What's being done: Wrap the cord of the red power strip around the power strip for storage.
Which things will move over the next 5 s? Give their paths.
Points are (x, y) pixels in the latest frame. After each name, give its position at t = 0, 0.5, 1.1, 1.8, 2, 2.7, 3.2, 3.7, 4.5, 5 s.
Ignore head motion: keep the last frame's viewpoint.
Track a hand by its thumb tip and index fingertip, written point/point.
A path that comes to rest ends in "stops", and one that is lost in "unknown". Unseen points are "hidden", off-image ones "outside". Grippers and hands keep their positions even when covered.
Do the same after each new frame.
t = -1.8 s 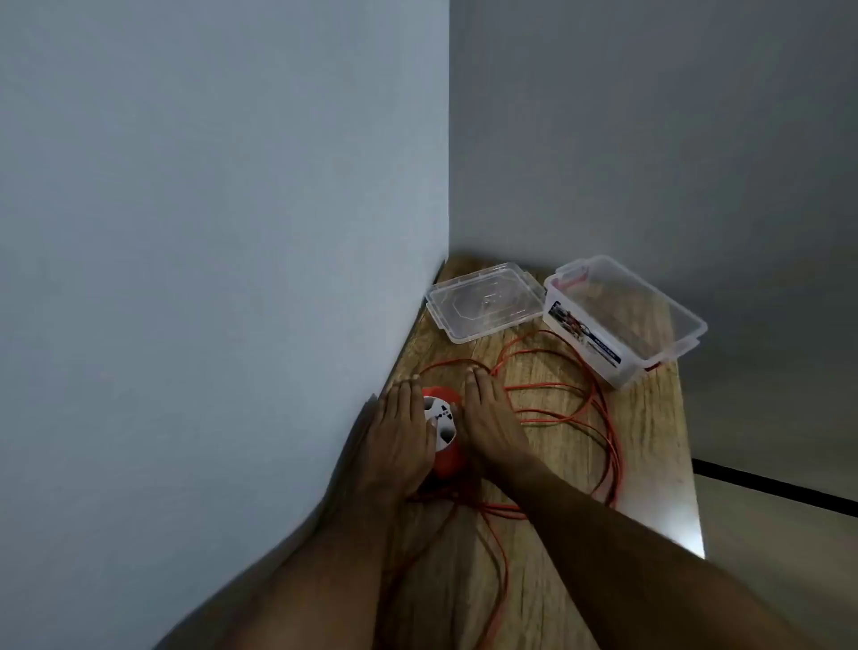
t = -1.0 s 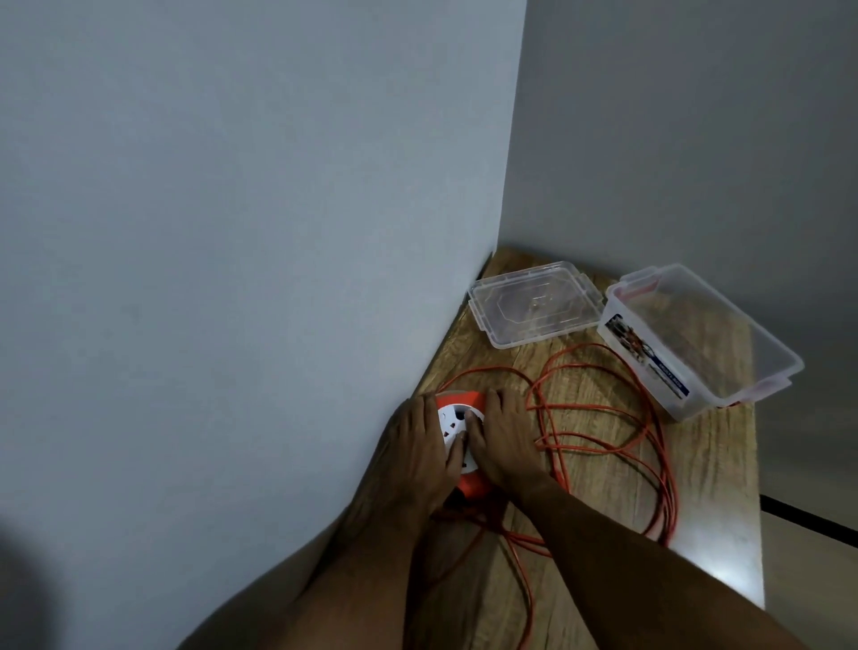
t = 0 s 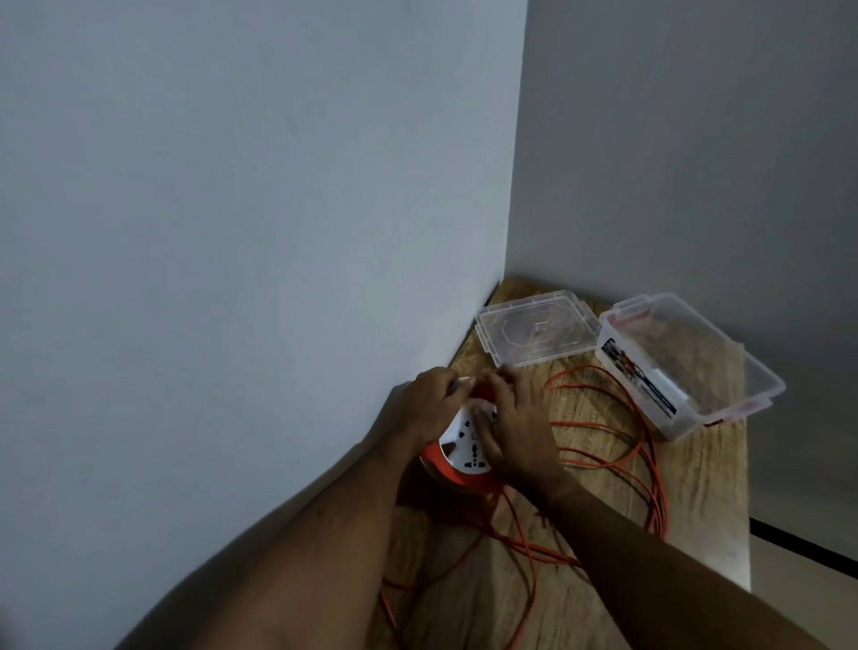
red and white round power strip reel with cord: (469, 437) (459, 435) (462, 417) (473, 385) (470, 384) (477, 372) (478, 366) (476, 358) (478, 359) (466, 356)
left hand: (469, 378)/(459, 396) (472, 379)/(455, 396) (470, 365)/(454, 386) (472, 331)/(457, 345) (464, 329)/(451, 349) (471, 314)/(456, 345) (472, 305)/(460, 331) (472, 300)/(453, 331) (490, 295)/(464, 326) (467, 295)/(445, 321)
right hand: (474, 410)/(483, 380) (486, 469)/(448, 436) (451, 444)/(453, 396) (467, 425)/(457, 394) (463, 422)/(460, 382) (461, 365)/(488, 355) (482, 409)/(472, 354) (453, 359)/(484, 335) (475, 406)/(478, 342) (449, 346)/(479, 341)

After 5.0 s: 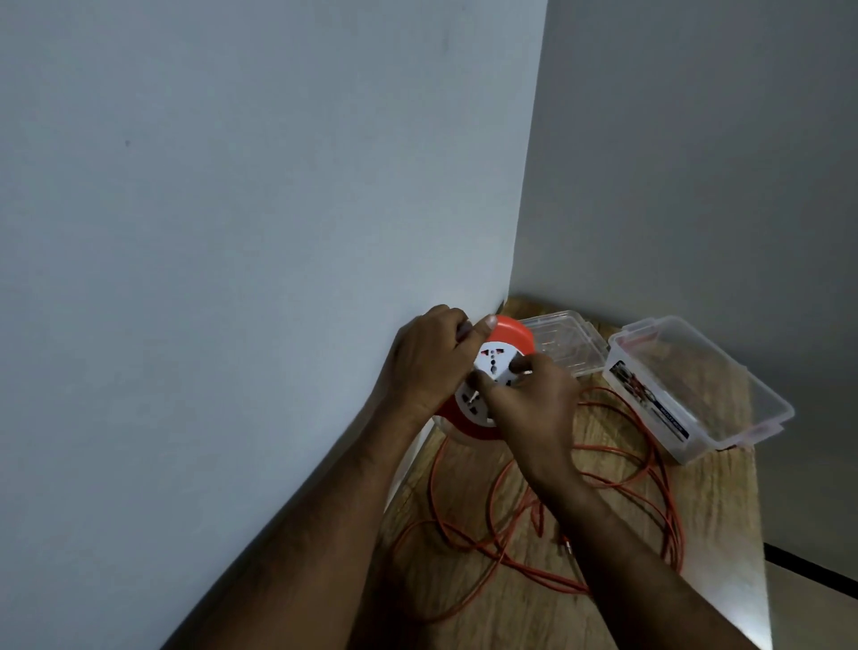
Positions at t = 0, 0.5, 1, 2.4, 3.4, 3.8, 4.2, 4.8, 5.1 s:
red and white round power strip reel with cord: (489, 379) (489, 374) (487, 380) (497, 372) (502, 373) (497, 375) (507, 375) stops
left hand: (490, 317)/(465, 342) (490, 311)/(469, 333) (489, 314)/(469, 339) (487, 309)/(468, 327) (502, 309)/(480, 330) (493, 308)/(474, 338) (508, 309)/(488, 334) (519, 316)/(493, 335) (502, 310)/(483, 332)
right hand: (472, 369)/(501, 363) (499, 426)/(476, 377) (509, 438)/(467, 384) (485, 405)/(500, 358) (486, 364)/(520, 355) (500, 412)/(497, 371) (495, 423)/(507, 353) (515, 363)/(524, 380) (498, 411)/(511, 373)

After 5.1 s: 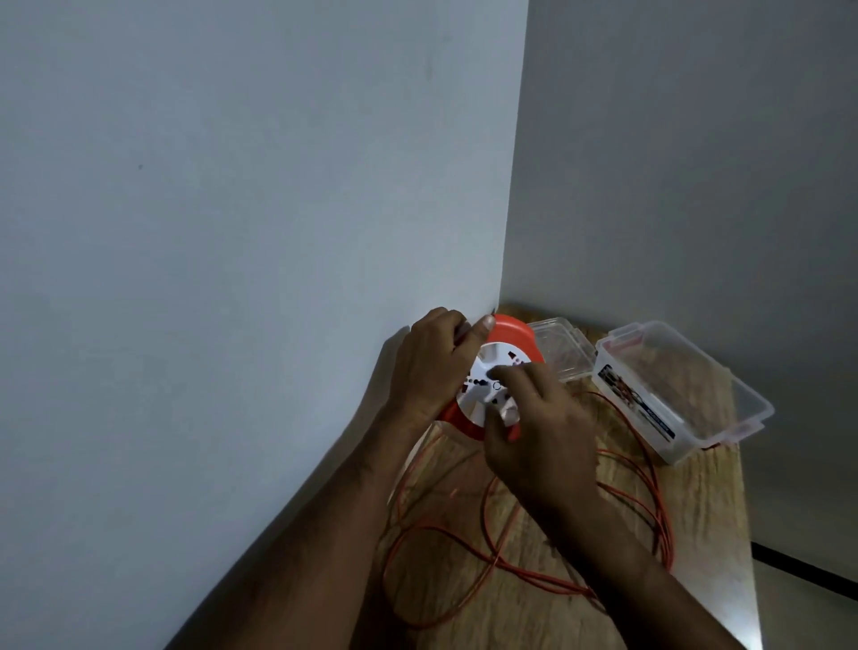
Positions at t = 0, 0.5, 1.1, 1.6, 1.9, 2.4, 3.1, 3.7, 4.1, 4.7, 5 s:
right hand: (484, 413)/(494, 376) (464, 391)/(491, 350) (490, 391)/(504, 372) (493, 423)/(466, 399) (492, 433)/(470, 380) (469, 389)/(501, 361) (486, 436)/(480, 375) (480, 403)/(486, 368) (485, 428)/(462, 382) (464, 390)/(498, 365) (496, 426)/(469, 372)

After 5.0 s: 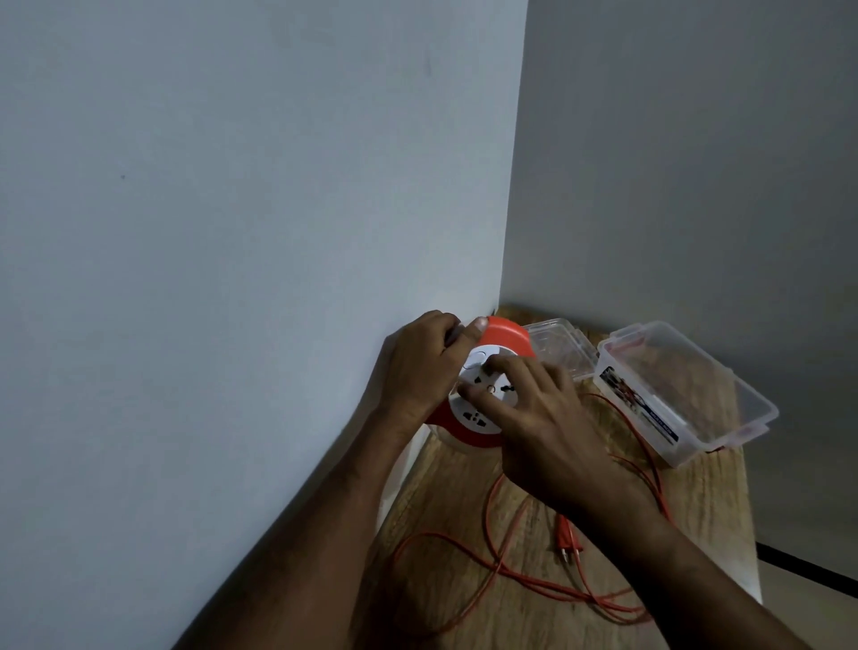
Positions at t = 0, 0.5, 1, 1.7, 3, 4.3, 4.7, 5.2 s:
red and white round power strip reel with cord: (483, 385) (487, 389) (485, 386) (482, 395) (483, 388) (479, 395) (475, 403) (481, 399)
right hand: (499, 435)/(471, 380) (473, 431)/(486, 370) (477, 410)/(491, 372) (476, 444)/(474, 382) (459, 412)/(490, 372) (470, 417)/(487, 375) (488, 460)/(459, 402) (454, 413)/(485, 377)

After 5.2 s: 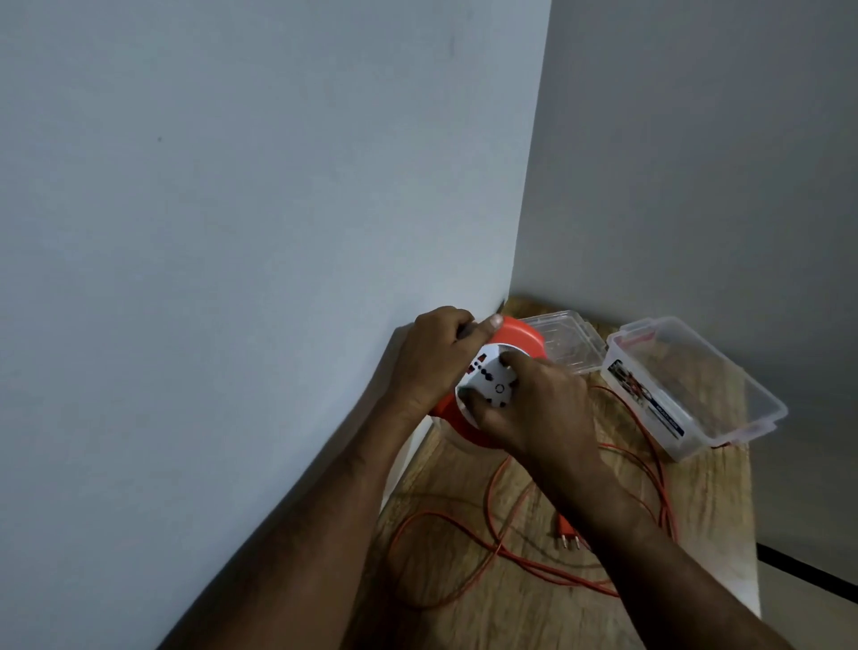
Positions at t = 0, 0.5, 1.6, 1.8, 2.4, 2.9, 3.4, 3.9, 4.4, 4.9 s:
right hand: (463, 395)/(495, 361) (504, 439)/(471, 388) (508, 444)/(475, 390) (496, 446)/(471, 390) (463, 402)/(500, 366) (493, 449)/(468, 392) (462, 390)/(499, 359) (506, 449)/(467, 391) (470, 408)/(494, 358) (498, 431)/(472, 384)

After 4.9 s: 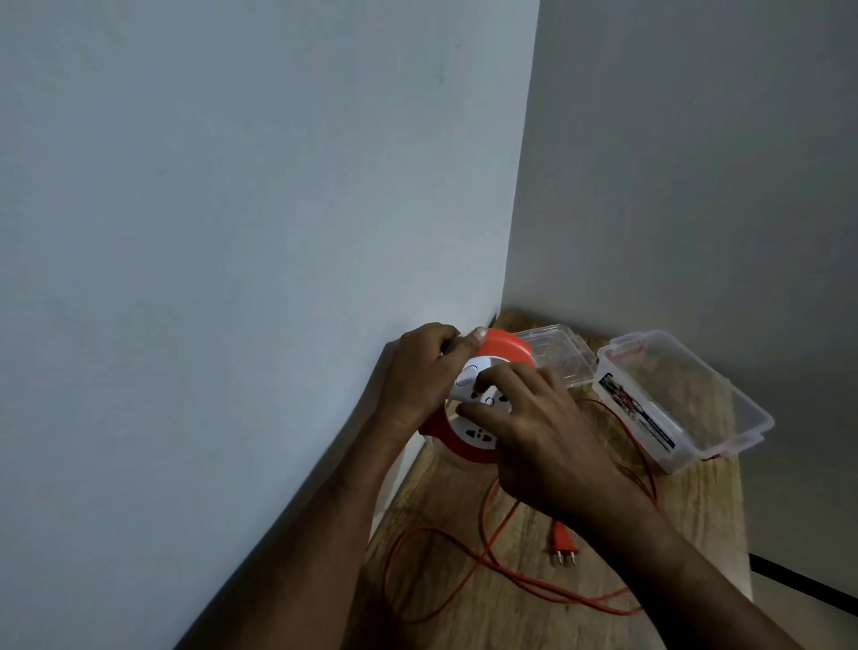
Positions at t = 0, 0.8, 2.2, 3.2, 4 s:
right hand: (490, 448)/(465, 402) (463, 443)/(486, 392) (459, 412)/(493, 373) (477, 460)/(466, 393) (495, 462)/(466, 398)

